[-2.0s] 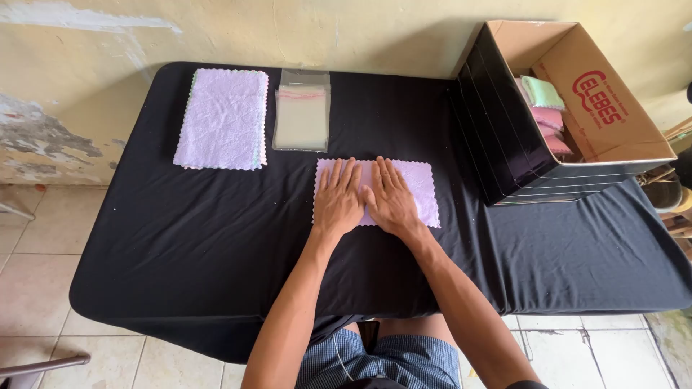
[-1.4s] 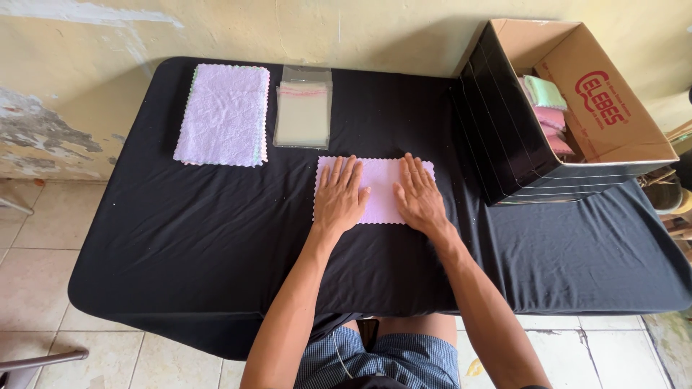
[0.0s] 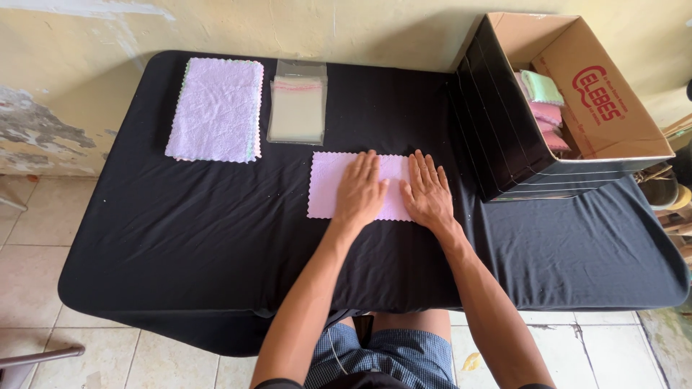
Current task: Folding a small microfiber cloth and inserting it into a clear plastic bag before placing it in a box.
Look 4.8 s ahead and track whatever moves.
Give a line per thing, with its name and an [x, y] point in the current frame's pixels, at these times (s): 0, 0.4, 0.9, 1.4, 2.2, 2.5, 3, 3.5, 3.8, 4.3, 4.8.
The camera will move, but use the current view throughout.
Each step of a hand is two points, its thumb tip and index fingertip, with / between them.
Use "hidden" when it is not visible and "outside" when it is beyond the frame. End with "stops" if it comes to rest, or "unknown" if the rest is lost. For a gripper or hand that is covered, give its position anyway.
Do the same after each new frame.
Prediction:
left hand: [388, 182]/[378, 158] [350, 181]/[336, 154] [352, 180]/[337, 154] [350, 181]/[338, 154] [351, 181]/[337, 154] [351, 180]/[338, 154] [350, 181]/[337, 153] [351, 181]/[337, 154] [351, 181]/[338, 155] [386, 162]/[375, 150] [372, 164]/[366, 142]
right hand: [401, 184]/[411, 158] [401, 184]/[411, 158] [370, 175]/[379, 153] [351, 183]/[361, 163] [404, 186]/[417, 162] [404, 185]/[417, 162] [410, 186]/[417, 160] [422, 190]/[427, 172] [422, 182]/[422, 164] [404, 191]/[412, 162] [389, 209]/[386, 191]

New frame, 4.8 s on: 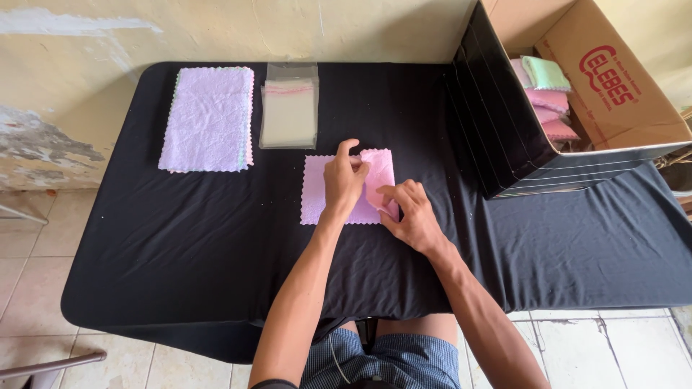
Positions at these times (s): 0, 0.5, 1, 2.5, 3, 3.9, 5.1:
small pink and lilac microfiber cloth: [360, 188] [357, 188] [356, 188] [345, 189] stops
left hand: [366, 166]/[358, 144] [357, 168]/[353, 146] [357, 170]/[352, 147] [397, 240]/[389, 213] [399, 243]/[390, 209] [397, 176]/[386, 165] [331, 157]/[335, 144]
right hand: [384, 212]/[378, 195] [371, 213]/[369, 212] [367, 216]/[367, 216] [365, 199]/[356, 181] [364, 176]/[351, 164] [361, 223]/[362, 207] [344, 244]/[334, 226]

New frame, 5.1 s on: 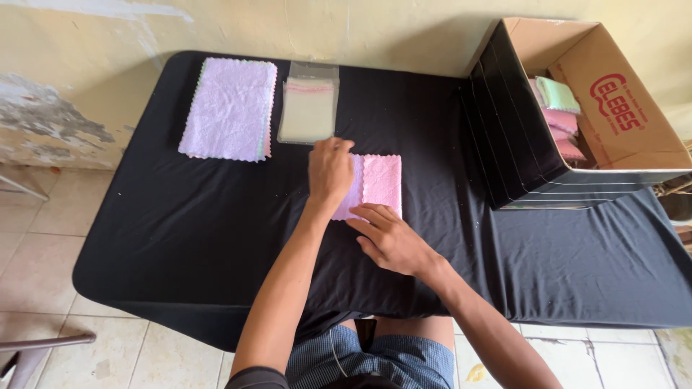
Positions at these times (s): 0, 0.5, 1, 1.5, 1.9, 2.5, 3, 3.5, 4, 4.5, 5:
small pink and lilac microfiber cloth: [361, 187] [360, 189] [366, 188] [380, 190] stops
left hand: [347, 156]/[351, 145] [334, 165]/[328, 157] [361, 161]/[354, 130] [378, 162]/[386, 139] [383, 162]/[395, 148] [390, 161]/[401, 148] [382, 194]/[388, 181] [396, 244]/[389, 220] [397, 246]/[393, 214] [394, 247]/[391, 215] [365, 174]/[369, 165]
right hand: [356, 239]/[348, 222] [341, 233]/[335, 219] [337, 225]/[326, 202] [388, 207]/[386, 203] [399, 215]/[394, 209] [398, 217]/[393, 215] [412, 207]/[403, 196] [368, 205]/[356, 188] [366, 183]/[354, 169] [365, 172]/[357, 157] [369, 208]/[361, 181]

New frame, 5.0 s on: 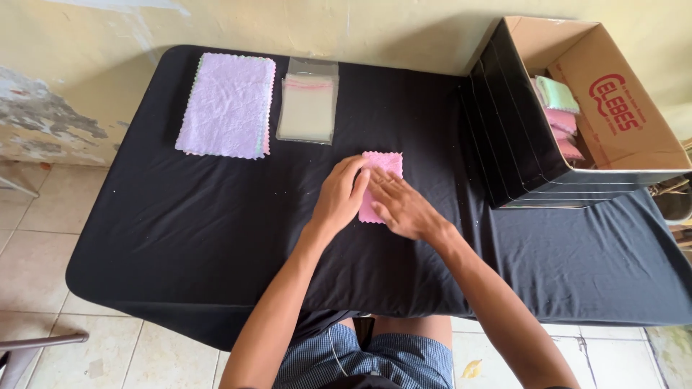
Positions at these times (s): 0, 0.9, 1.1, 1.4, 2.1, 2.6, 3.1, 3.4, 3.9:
left hand: [366, 171]/[369, 162] [398, 173]/[396, 167] [396, 178]/[397, 167] [400, 179]/[399, 164] [400, 166]/[401, 151] [402, 161]/[397, 149] [356, 148]/[353, 150] [373, 171]/[358, 167] [371, 175]/[360, 163]
right hand: [369, 206]/[361, 178] [365, 236]/[358, 203] [367, 246]/[358, 212] [363, 256]/[357, 220] [365, 260]/[359, 223] [365, 261]/[360, 223] [380, 237]/[367, 211] [402, 181]/[401, 175] [395, 175]/[404, 169]

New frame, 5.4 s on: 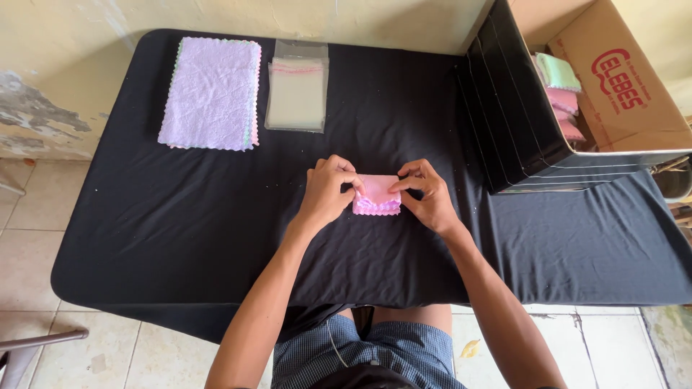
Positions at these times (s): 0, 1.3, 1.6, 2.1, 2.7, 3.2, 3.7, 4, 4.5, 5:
left hand: [353, 191]/[358, 195] [365, 202]/[372, 174] [363, 201]/[370, 175] [401, 200]/[385, 171] [395, 201]/[376, 173] [394, 202]/[373, 174] [389, 199]/[375, 170] [361, 174]/[359, 155] [346, 175]/[346, 160] [346, 174]/[345, 160]
right hand: [396, 192]/[389, 188] [362, 207]/[371, 173] [377, 205]/[384, 172] [383, 208]/[380, 175] [384, 209]/[383, 174] [389, 209]/[391, 172] [389, 207]/[390, 173] [402, 193]/[401, 168] [410, 151]/[399, 143] [338, 125]/[337, 109]

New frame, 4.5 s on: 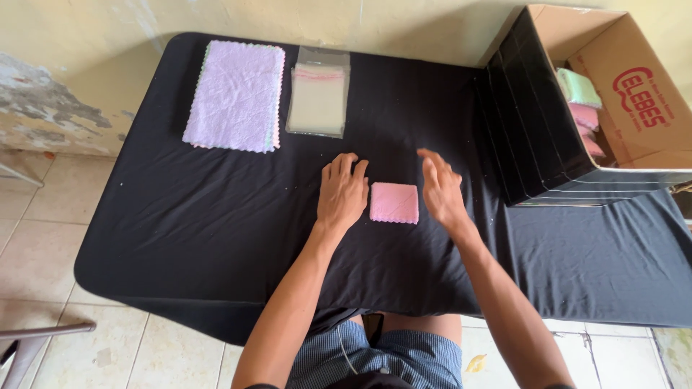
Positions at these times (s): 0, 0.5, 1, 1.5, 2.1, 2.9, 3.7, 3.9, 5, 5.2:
clear plastic bag: [318, 98] [318, 98] [318, 98] [316, 96] [372, 99] [407, 159] [401, 137] [397, 143] [383, 144] [383, 149]
left hand: [363, 180]/[364, 165] [363, 179]/[363, 165] [361, 179]/[357, 180] [360, 177]/[358, 178] [362, 180]/[362, 166] [401, 133]/[404, 147] [395, 138]/[407, 140] [388, 130]/[405, 124] [365, 125]/[377, 118] [372, 128]/[381, 124]
right hand: [429, 159]/[417, 151] [357, 131]/[356, 115] [320, 134]/[323, 128] [328, 132]/[327, 114] [383, 115]/[388, 107] [427, 151]/[432, 129] [416, 157]/[430, 127] [413, 160]/[426, 131] [397, 167]/[394, 154] [408, 157]/[403, 155]

